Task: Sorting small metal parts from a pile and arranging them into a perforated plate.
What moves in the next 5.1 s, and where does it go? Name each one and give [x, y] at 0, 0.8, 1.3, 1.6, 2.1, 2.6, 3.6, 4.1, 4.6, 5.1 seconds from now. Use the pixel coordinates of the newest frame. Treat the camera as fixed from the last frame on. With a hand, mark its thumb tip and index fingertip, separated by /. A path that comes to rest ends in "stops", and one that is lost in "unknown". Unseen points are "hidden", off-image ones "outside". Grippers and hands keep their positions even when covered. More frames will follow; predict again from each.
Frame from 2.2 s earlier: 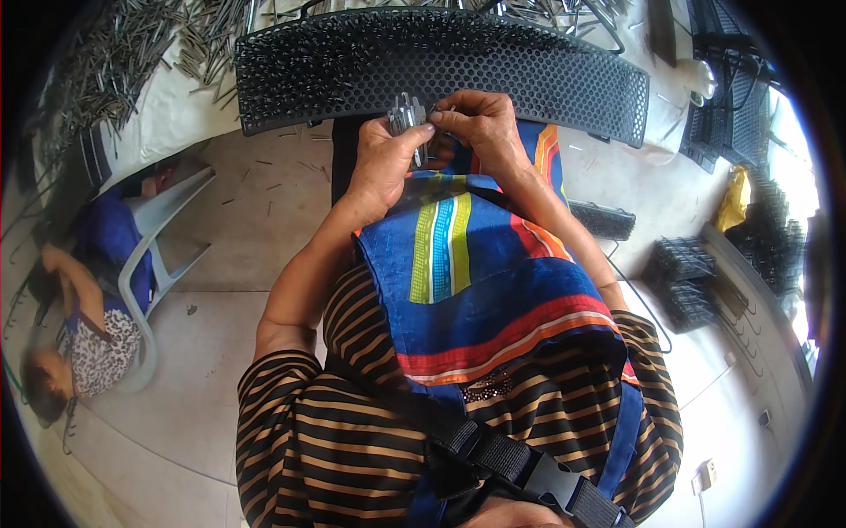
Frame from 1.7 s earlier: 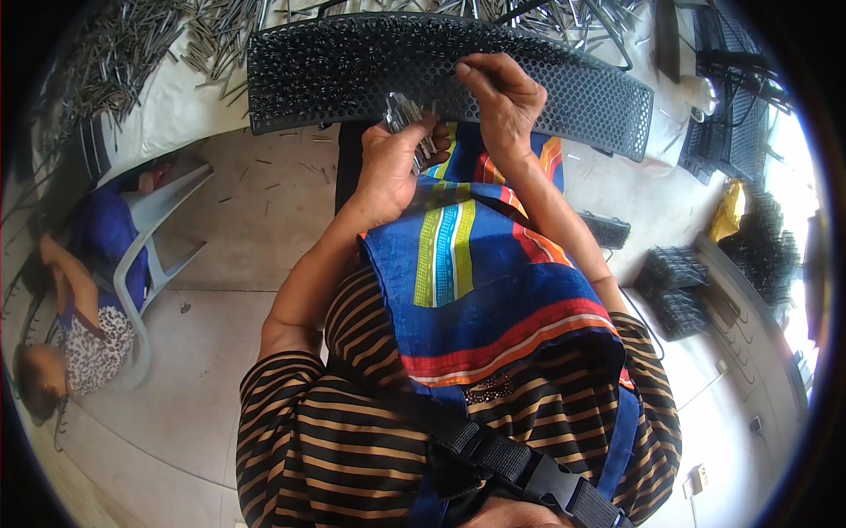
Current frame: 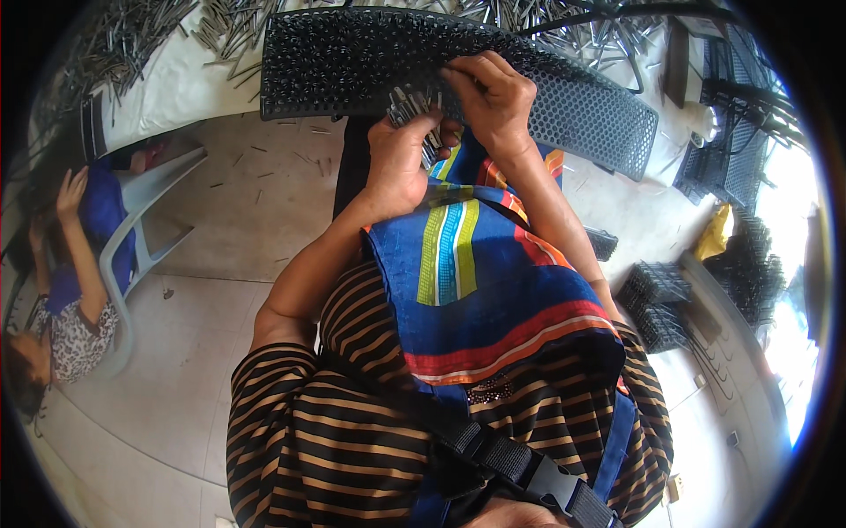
bundle of small metal tubes: [414, 114] [420, 112] [423, 111] [430, 109] [436, 114] [435, 114] [443, 112] [455, 118] [445, 125] [450, 145]
left hand: [438, 113]/[443, 108] [443, 109]/[449, 112] [449, 117]/[452, 108] [451, 119]/[454, 107] [462, 124]/[468, 115] [459, 121]/[465, 113] [466, 122]/[473, 116] [480, 131]/[489, 128] [465, 137]/[474, 130] [462, 167]/[469, 158]
right hand: [446, 78]/[453, 67] [461, 66]/[468, 59] [480, 83]/[482, 80] [480, 65]/[487, 58] [459, 107]/[462, 105] [478, 99]/[478, 99] [487, 75]/[489, 65] [479, 109]/[478, 106] [516, 83]/[521, 81] [507, 80]/[514, 74]

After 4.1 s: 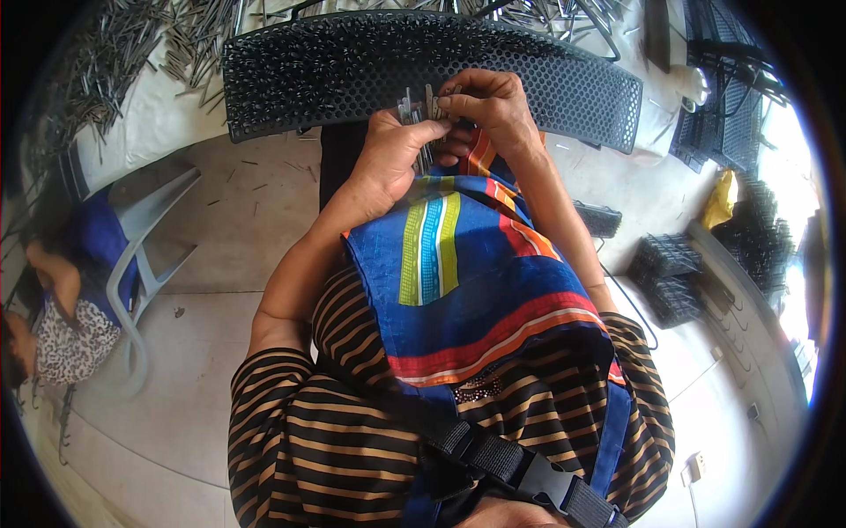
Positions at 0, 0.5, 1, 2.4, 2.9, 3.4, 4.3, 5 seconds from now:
bundle of small metal tubes: [419, 112] [412, 121] [421, 140] [368, 124] [368, 121] [373, 119] [368, 131] [389, 138]
left hand: [447, 122]/[456, 117] [434, 130]/[443, 121] [435, 161]/[442, 150] [395, 121]/[400, 119] [395, 117]/[401, 114] [400, 120]/[407, 113] [398, 127]/[406, 121] [403, 151]/[413, 142]
right hand: [443, 99]/[443, 96] [478, 66]/[484, 64] [471, 64]/[476, 57] [388, 72]/[388, 62] [381, 68]/[380, 58] [388, 100]/[391, 77] [410, 72]/[411, 66] [405, 63]/[411, 53]

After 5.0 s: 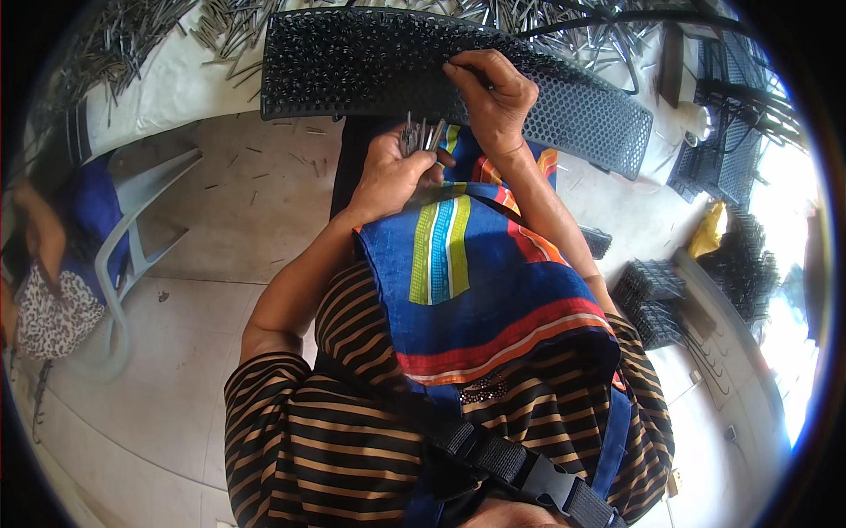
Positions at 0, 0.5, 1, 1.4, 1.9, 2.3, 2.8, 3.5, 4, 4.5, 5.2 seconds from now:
bundle of small metal tubes: [420, 139] [411, 127] [407, 124] [407, 124] [417, 126] [417, 127] [415, 121] [429, 120] [440, 138] [438, 149] [426, 121]
left hand: [433, 153]/[442, 146] [435, 137]/[438, 125] [431, 133]/[433, 121] [432, 133]/[434, 122] [447, 135]/[450, 123] [440, 132]/[446, 125] [439, 128]/[444, 118] [458, 130]/[463, 125] [465, 152]/[468, 149] [449, 168]/[458, 162] [450, 126]/[451, 116]
right hand: [448, 69]/[456, 61] [440, 73]/[447, 63] [447, 78]/[453, 66] [444, 70]/[448, 64] [448, 113]/[447, 111] [479, 75]/[483, 69] [466, 78]/[470, 71] [458, 112]/[454, 111] [498, 89]/[497, 87] [490, 81]/[497, 74] [477, 79]/[479, 74]

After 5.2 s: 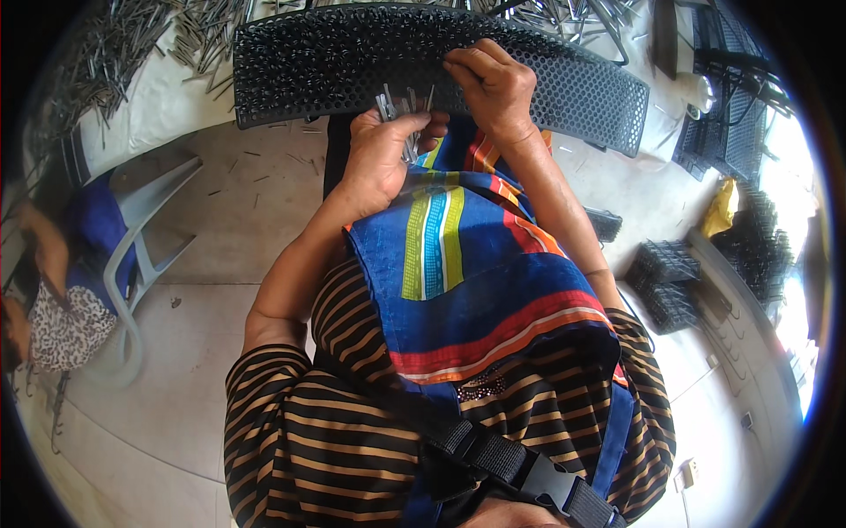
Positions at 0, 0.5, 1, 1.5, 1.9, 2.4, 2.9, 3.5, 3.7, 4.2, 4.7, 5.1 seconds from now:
bundle of small metal tubes: [402, 112] [411, 110] [415, 111] [412, 113] [413, 113] [411, 115] [385, 123] [401, 160] [393, 152] [371, 122] [365, 118] [373, 115]
left hand: [427, 114]/[428, 105] [438, 108]/[445, 103] [435, 118]/[442, 110] [433, 119]/[440, 113] [437, 121]/[440, 112] [441, 120]/[446, 109] [415, 121]/[422, 117] [414, 165]/[425, 160] [406, 165]/[417, 155] [397, 125]/[399, 114] [396, 120]/[397, 110] [393, 117]/[402, 108]
right hand: [449, 63]/[452, 58] [444, 93]/[444, 98] [492, 55]/[499, 52] [483, 64]/[491, 58] [474, 68]/[480, 60] [447, 94]/[449, 84] [414, 106]/[410, 99] [409, 60]/[413, 51] [403, 57]/[408, 48] [396, 66]/[398, 57] [398, 105]/[402, 98] [423, 76]/[425, 67]

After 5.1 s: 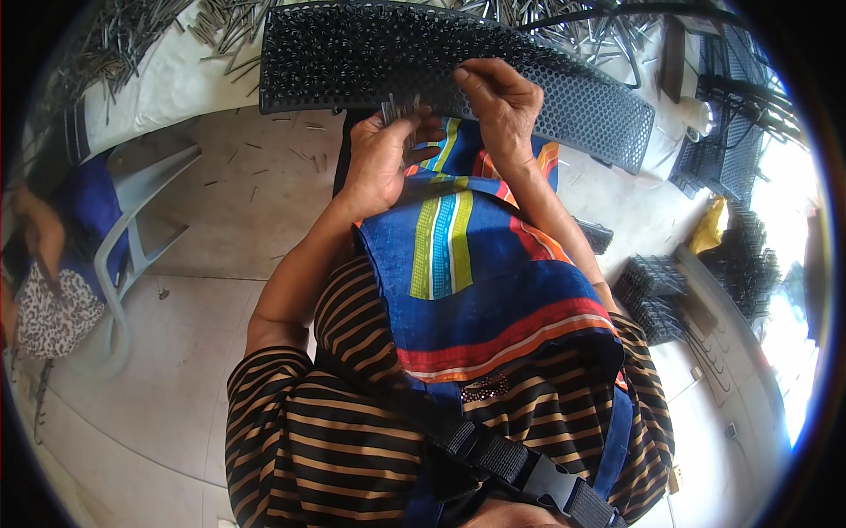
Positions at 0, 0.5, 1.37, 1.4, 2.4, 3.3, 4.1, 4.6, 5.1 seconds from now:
bundle of small metal tubes: [399, 114] [404, 113] [419, 120] [419, 121] [423, 98] [435, 116] [440, 126] stops
left hand: [420, 118]/[427, 110] [428, 119]/[433, 109] [449, 127]/[452, 118] [448, 127]/[452, 118] [444, 97]/[452, 89] [460, 123]/[468, 120] [456, 133]/[462, 129] [469, 136]/[477, 131] [454, 130]/[466, 127]
right hand: [454, 81]/[457, 73] [456, 75]/[462, 66] [449, 110]/[446, 108] [448, 111]/[446, 108] [471, 76]/[476, 66] [477, 98]/[473, 94] [485, 76]/[487, 69] [472, 120]/[474, 115] [516, 83]/[521, 78]

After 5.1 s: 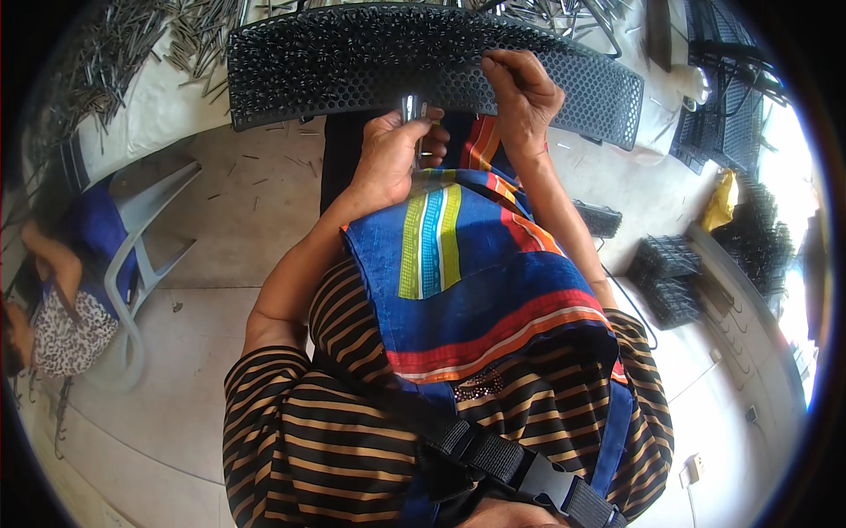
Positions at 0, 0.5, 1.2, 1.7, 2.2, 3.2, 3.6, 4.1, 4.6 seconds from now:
bundle of small metal tubes: [414, 115] [409, 119] [401, 123] [396, 122] [367, 113] [365, 110] [368, 108] [371, 110] [377, 122]
left hand: [425, 122]/[439, 117] [425, 125]/[437, 120] [416, 124]/[428, 121] [412, 123]/[426, 119] [380, 119]/[394, 114] [376, 115]/[393, 112] [379, 118]/[395, 108] [380, 120]/[396, 112] [396, 127]/[411, 121]
right hand: [482, 66]/[486, 60] [478, 67]/[480, 59] [459, 71]/[465, 64] [419, 110]/[419, 106] [386, 68]/[385, 59] [382, 72]/[379, 61] [382, 73]/[380, 65] [374, 78]/[373, 69] [397, 96]/[396, 91]

